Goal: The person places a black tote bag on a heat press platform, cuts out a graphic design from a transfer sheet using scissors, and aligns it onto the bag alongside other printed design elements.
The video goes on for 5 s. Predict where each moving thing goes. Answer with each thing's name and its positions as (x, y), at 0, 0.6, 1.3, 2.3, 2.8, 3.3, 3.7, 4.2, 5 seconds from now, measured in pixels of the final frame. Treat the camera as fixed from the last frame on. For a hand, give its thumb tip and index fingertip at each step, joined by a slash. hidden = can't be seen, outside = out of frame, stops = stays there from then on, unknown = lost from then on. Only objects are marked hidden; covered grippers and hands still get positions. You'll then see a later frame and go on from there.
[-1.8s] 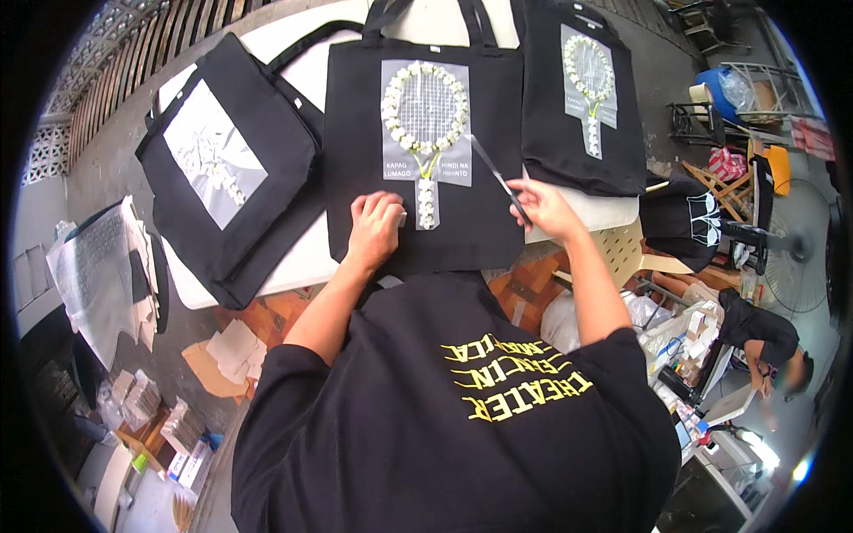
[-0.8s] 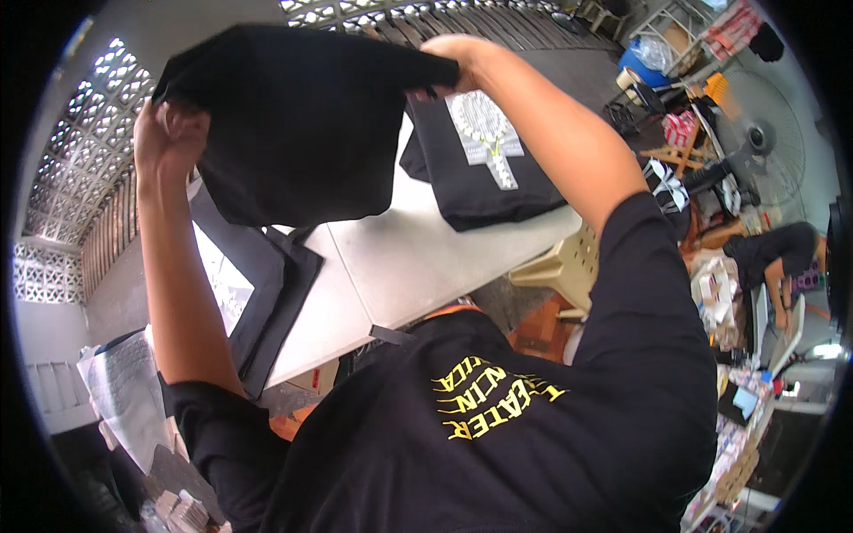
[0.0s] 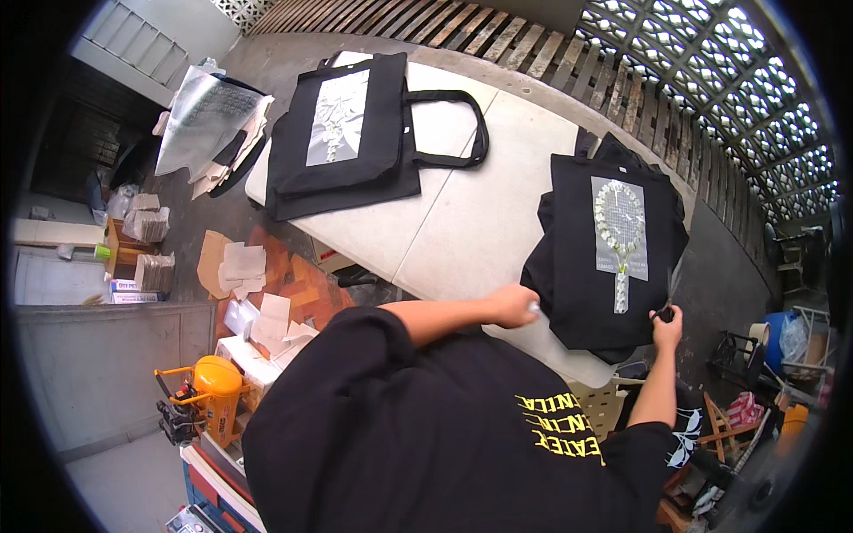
black-handled scissors: (669, 301) (520, 204) (406, 107) (709, 101) (662, 306) (472, 327) (449, 323) (472, 307) (467, 281)
black tote bag: (341, 127) (333, 119) (345, 134) (585, 108) (587, 255) (454, 230) stops
floral racket transfer sheet: (339, 117) (340, 115) (348, 126) (613, 85) (591, 248) (454, 223) stops
clear film offcuts: (533, 309) (381, 159) (292, 171) (451, 31) (498, 234) (468, 256) (448, 271) (426, 287) hidden
left hand: (532, 311)/(530, 306) (376, 159)/(375, 153) (300, 180)/(291, 185) (489, 37)/(480, 39) (515, 250)/(514, 249) (353, 147)/(365, 134) (393, 252)/(410, 245) (426, 278)/(445, 260) (425, 278)/(443, 262)
right hand: (659, 315)/(677, 307) (504, 201)/(519, 199) (395, 114)/(399, 109) (695, 109)/(689, 105) (643, 312)/(651, 306) (450, 325)/(468, 326) (435, 335)/(446, 331) (467, 320)/(471, 317) (463, 296)/(468, 294)

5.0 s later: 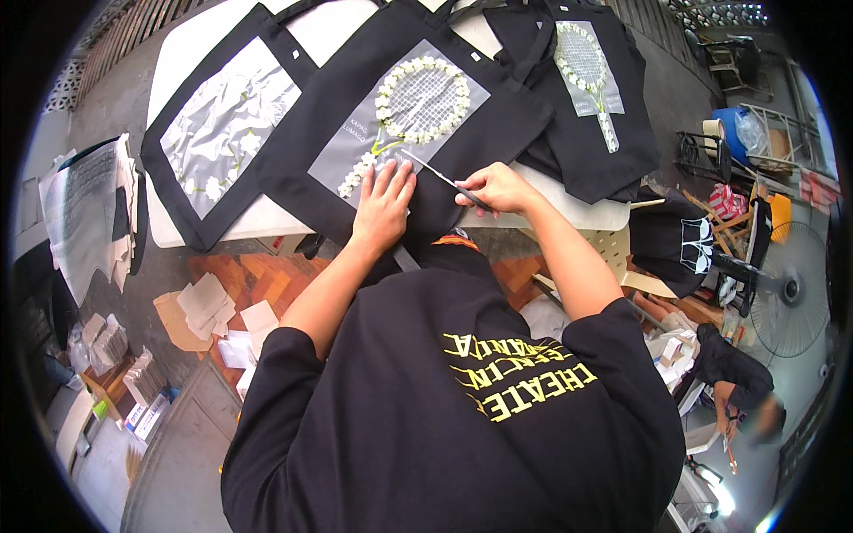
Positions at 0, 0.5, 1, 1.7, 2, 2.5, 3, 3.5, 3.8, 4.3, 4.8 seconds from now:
black-handled scissors: (450, 183) (450, 183) (442, 235) (389, 248) (390, 242) (404, 211) (410, 194) (411, 192) (411, 190) (460, 243) (491, 205)
black tote bag: (404, 131) (404, 131) (407, 138) (428, 137) stops
floral racket transfer sheet: (401, 124) (401, 124) (405, 130) (436, 128) stops
left hand: (401, 203)/(411, 175) (398, 203)/(409, 175) (321, 181)/(343, 155) (373, 202)/(401, 192) (375, 206)/(404, 195) (375, 208)/(404, 196) (374, 209)/(402, 196) (372, 208)/(401, 193) (371, 206)/(400, 190) (376, 206)/(403, 192) (415, 211)/(434, 182)
right hand: (457, 200)/(457, 195) (455, 200)/(455, 191) (433, 255)/(437, 240) (374, 262)/(384, 253) (374, 256)/(382, 250) (395, 216)/(394, 212) (403, 199)/(397, 200) (406, 197)/(397, 200) (408, 197)/(399, 199) (457, 260)/(456, 253) (500, 218)/(498, 218)

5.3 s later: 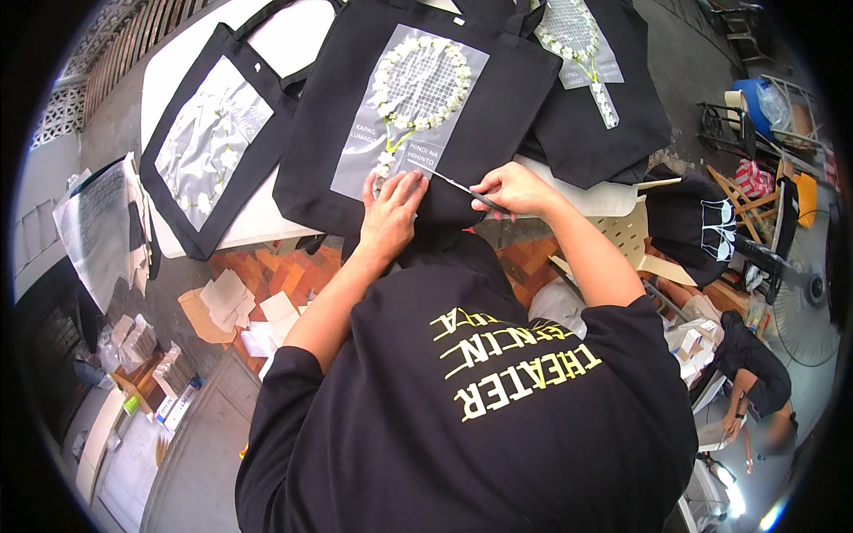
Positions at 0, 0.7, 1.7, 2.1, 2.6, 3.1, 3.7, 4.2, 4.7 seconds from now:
black-handled scissors: (462, 188) (490, 187) (482, 183) (475, 174) (472, 169) (475, 171) (500, 168) (395, 259) (400, 237)
black tote bag: (411, 127) (411, 127) (411, 127) (411, 127) (411, 127) (411, 127) (413, 125) (439, 118) (439, 118)
floral racket transfer sheet: (411, 115) (411, 115) (411, 115) (411, 115) (411, 115) (411, 115) (414, 116) (441, 105) (441, 105)
clear film offcuts: hidden (414, 223) (432, 208) (431, 207) (432, 207) (432, 208) (332, 197) (367, 205) (378, 210)
left hand: (406, 209)/(424, 180) (420, 210)/(418, 205) (426, 204)/(431, 166) (426, 204)/(431, 165) (426, 204)/(430, 165) (425, 203)/(432, 166) (332, 183)/(346, 166) (366, 198)/(385, 179) (370, 203)/(397, 183)
right hand: (474, 203)/(473, 198) (505, 205)/(509, 207) (493, 199)/(494, 197) (488, 190)/(487, 184) (483, 184)/(483, 176) (486, 189)/(488, 178) (488, 195)/(499, 174) (385, 276)/(390, 265) (391, 255)/(391, 245)

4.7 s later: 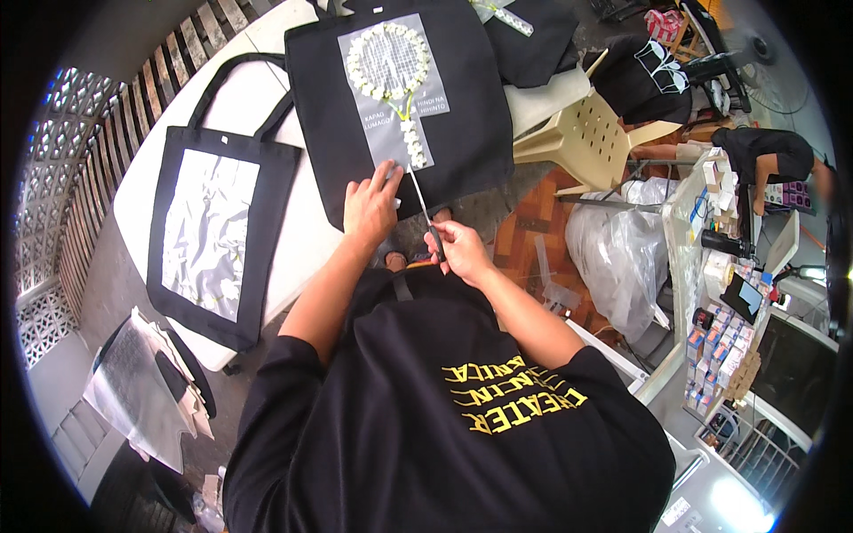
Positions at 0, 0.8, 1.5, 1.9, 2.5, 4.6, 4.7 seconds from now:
black-handled scissors: (428, 217) (418, 178) (429, 159) (434, 113) (447, 99) (448, 122) (451, 125)
clear film offcuts: (396, 204) (392, 182) (390, 163) (390, 165) (392, 166) hidden hidden
left hand: (385, 203)/(399, 170) (374, 158)/(382, 123) (376, 162)/(387, 127) (374, 164)/(388, 128) (377, 166)/(387, 127) (373, 177)/(379, 139) (372, 177)/(377, 139)
right hand: (429, 236)/(424, 231) (412, 187)/(412, 193) (434, 170)/(429, 172) (448, 121)/(448, 123) (461, 101)/(470, 103) (472, 131)/(465, 130) (472, 137)/(465, 137)

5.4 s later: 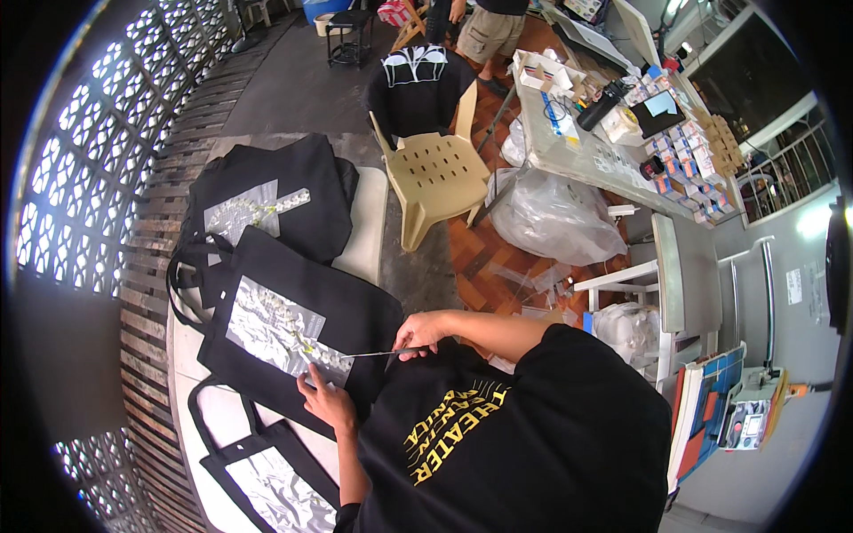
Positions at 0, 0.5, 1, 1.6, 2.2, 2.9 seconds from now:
black-handled scissors: (386, 353) (368, 326) (329, 1) (336, 318) (332, 319) (322, 346)
left hand: (328, 388)/(310, 367) (342, 395)/(322, 371) (345, 392)/(325, 369) stops
right hand: (400, 361)/(400, 356) (385, 334)/(380, 326) (317, 46)/(308, 44) (346, 310)/(351, 306) (339, 310)/(343, 307) (332, 333)/(330, 333)

